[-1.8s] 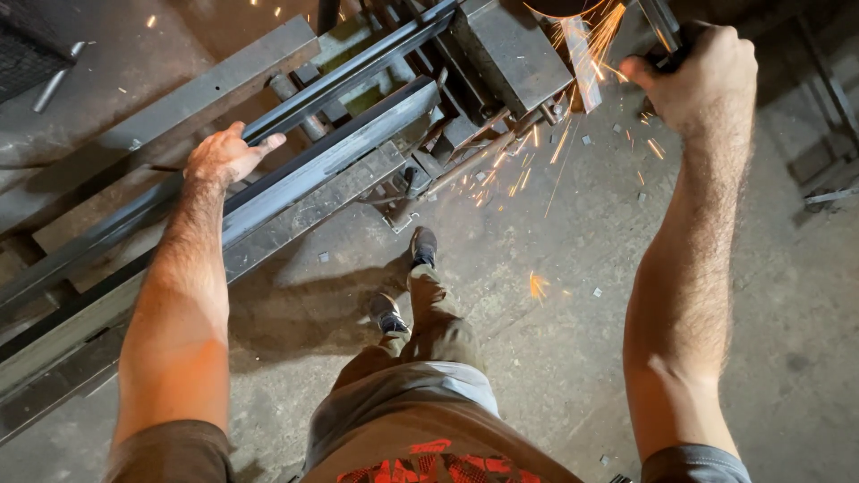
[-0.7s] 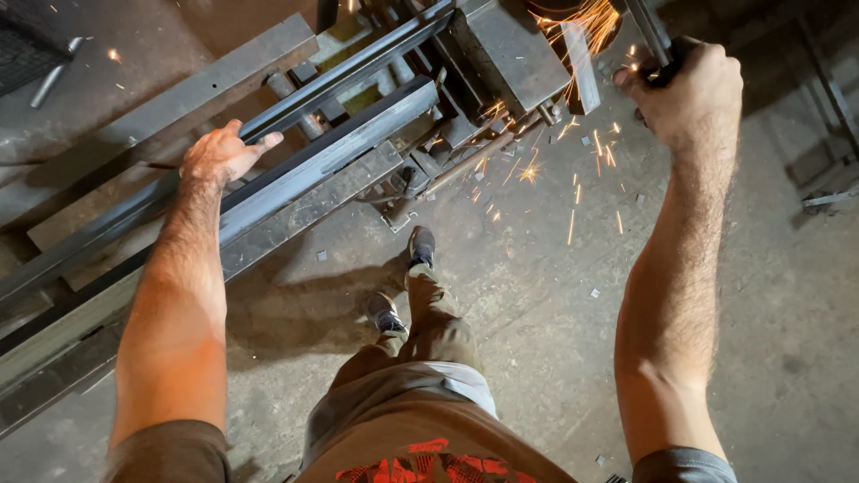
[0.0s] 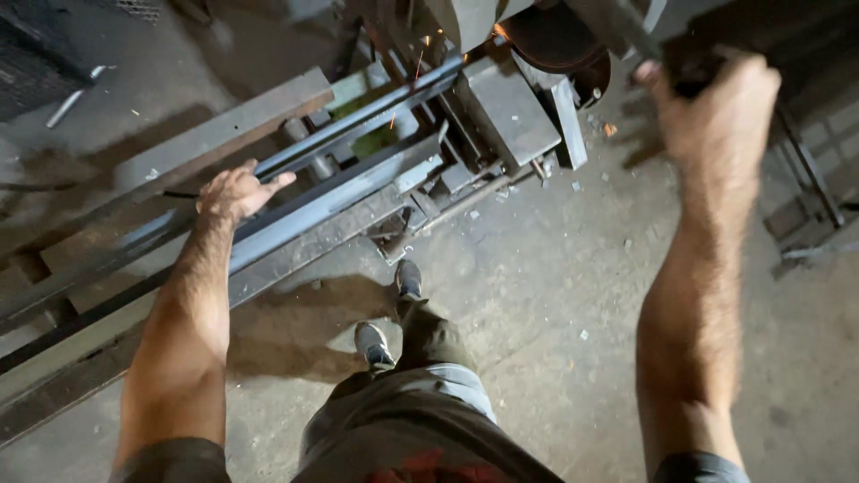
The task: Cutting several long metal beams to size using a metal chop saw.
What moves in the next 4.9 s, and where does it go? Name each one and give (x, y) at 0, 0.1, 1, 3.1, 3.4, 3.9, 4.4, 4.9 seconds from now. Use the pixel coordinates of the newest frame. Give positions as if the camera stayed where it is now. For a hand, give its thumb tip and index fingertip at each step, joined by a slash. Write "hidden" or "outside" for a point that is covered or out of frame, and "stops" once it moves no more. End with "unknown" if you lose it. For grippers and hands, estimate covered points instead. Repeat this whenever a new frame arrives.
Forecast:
long steel channel beam: (255, 174) (254, 173) (255, 190) (287, 480) outside outside outside outside
chop saw head with cutting disc and handle: (577, 24) outside outside hidden hidden hidden hidden hidden
left hand: (292, 177)/(249, 157) (293, 176)/(250, 157) (297, 180)/(250, 159) outside outside outside outside outside
right hand: (650, 75)/(707, 59) (690, 37)/(745, 14) outside unknown

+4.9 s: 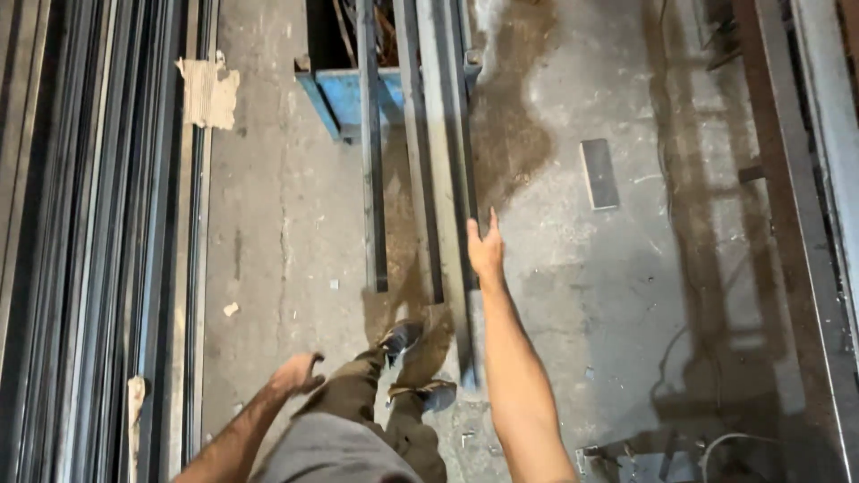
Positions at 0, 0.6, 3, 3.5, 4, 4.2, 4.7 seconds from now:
long steel channel beam: hidden hidden outside (852, 475) (841, 472) (834, 465) (827, 473)
left hand: (327, 375)/(328, 351) (393, 335)/(396, 327) unknown
right hand: (469, 220)/(496, 211) outside outside outside outside outside outside

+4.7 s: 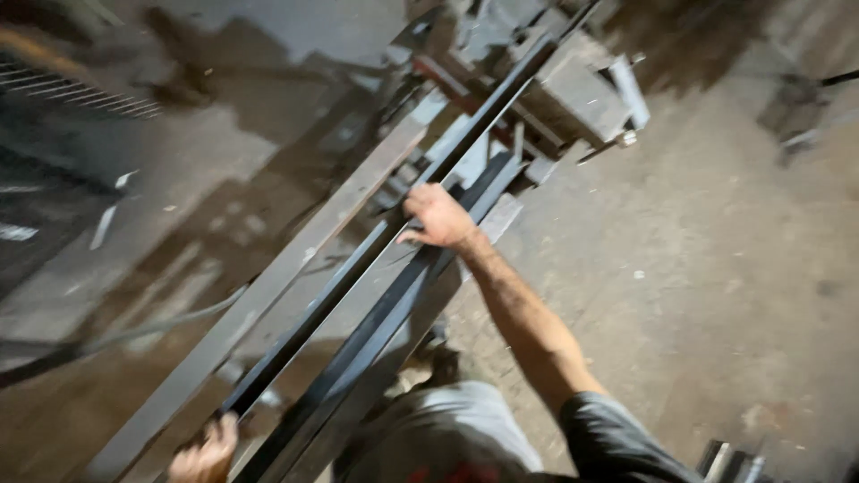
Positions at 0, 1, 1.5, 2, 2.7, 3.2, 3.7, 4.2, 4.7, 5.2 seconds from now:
long steel channel beam: (369, 255) (355, 281) (393, 234) (398, 226) (403, 221) (405, 220) (402, 216) stops
chop saw head with cutting disc and handle: hidden hidden outside outside (711, 30) (703, 45) (709, 42) (705, 48) stops
left hand: (226, 419)/(225, 416) (352, 311)/(322, 309) (434, 209)/(387, 198) (432, 213)/(384, 209) (440, 211)/(392, 207) (442, 215)/(398, 215) (429, 224)/(398, 217) (426, 224)/(395, 213) (424, 224)/(391, 208) (424, 225)/(396, 215)
right hand: (398, 245)/(413, 216) (467, 128)/(490, 100) outside unknown

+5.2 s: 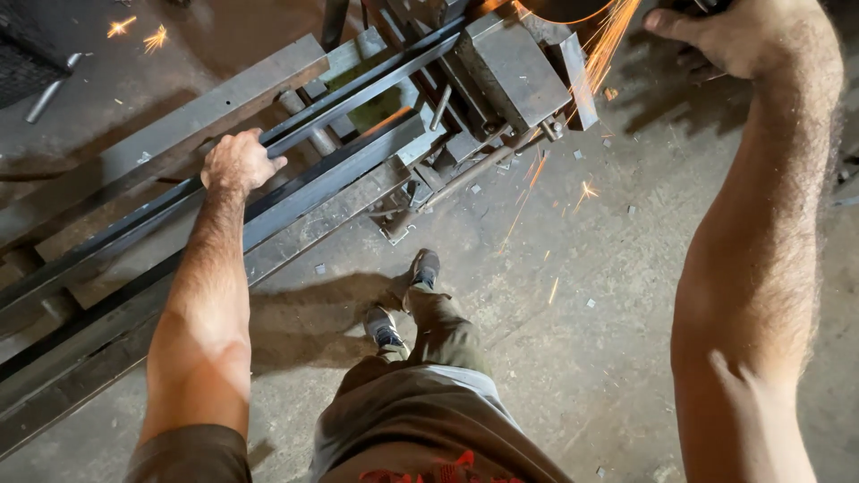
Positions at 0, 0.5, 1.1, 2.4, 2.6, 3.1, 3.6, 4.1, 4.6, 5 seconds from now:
chop saw head with cutting disc and handle: (597, 5) (600, 10) (597, 1) (593, 16) (595, 20) (665, 37) (671, 34) (596, 20) (596, 11) (600, 7)
right hand: (650, 29)/outside (649, 30)/(678, 16) (648, 36)/outside (648, 42)/outside (647, 42)/(677, 16) (645, 50)/(670, 37) (642, 55)/(664, 34) (642, 58)/(669, 23) (643, 59)/(686, 7) (637, 67)/(691, 10)

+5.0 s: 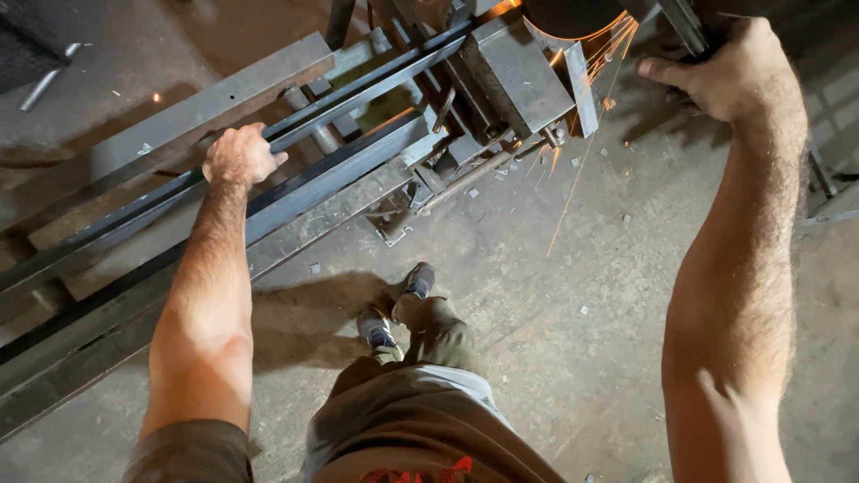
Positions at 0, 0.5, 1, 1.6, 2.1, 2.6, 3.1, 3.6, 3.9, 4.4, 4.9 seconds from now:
chop saw head with cutting disc and handle: (607, 12) (606, 15) (603, 22) (605, 25) (605, 32) (605, 35) (606, 33) (608, 37) (607, 36) (605, 36) (604, 44)
right hand: (641, 73)/(695, 19) (640, 75)/(676, 31) (640, 74)/(666, 36) (637, 75)/(669, 31) (636, 76)/(659, 44) (637, 81)/(668, 47) (633, 85)/(664, 51) (632, 95)/(666, 48) (629, 94)/(657, 55) (625, 100)/(653, 68) (623, 100)/(649, 68)

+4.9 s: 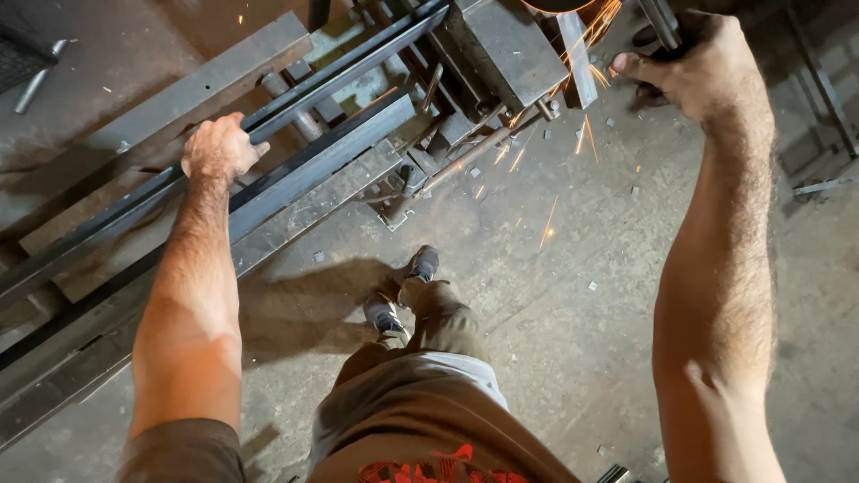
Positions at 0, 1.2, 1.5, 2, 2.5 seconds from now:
chop saw head with cutting disc and handle: (593, 4) (592, 9) (591, 9) (593, 9) (617, 18)
right hand: (616, 67)/(644, 28) (614, 74)/(640, 43) (612, 73)/(638, 40) (614, 74)/(639, 55) (612, 72)/(642, 39)

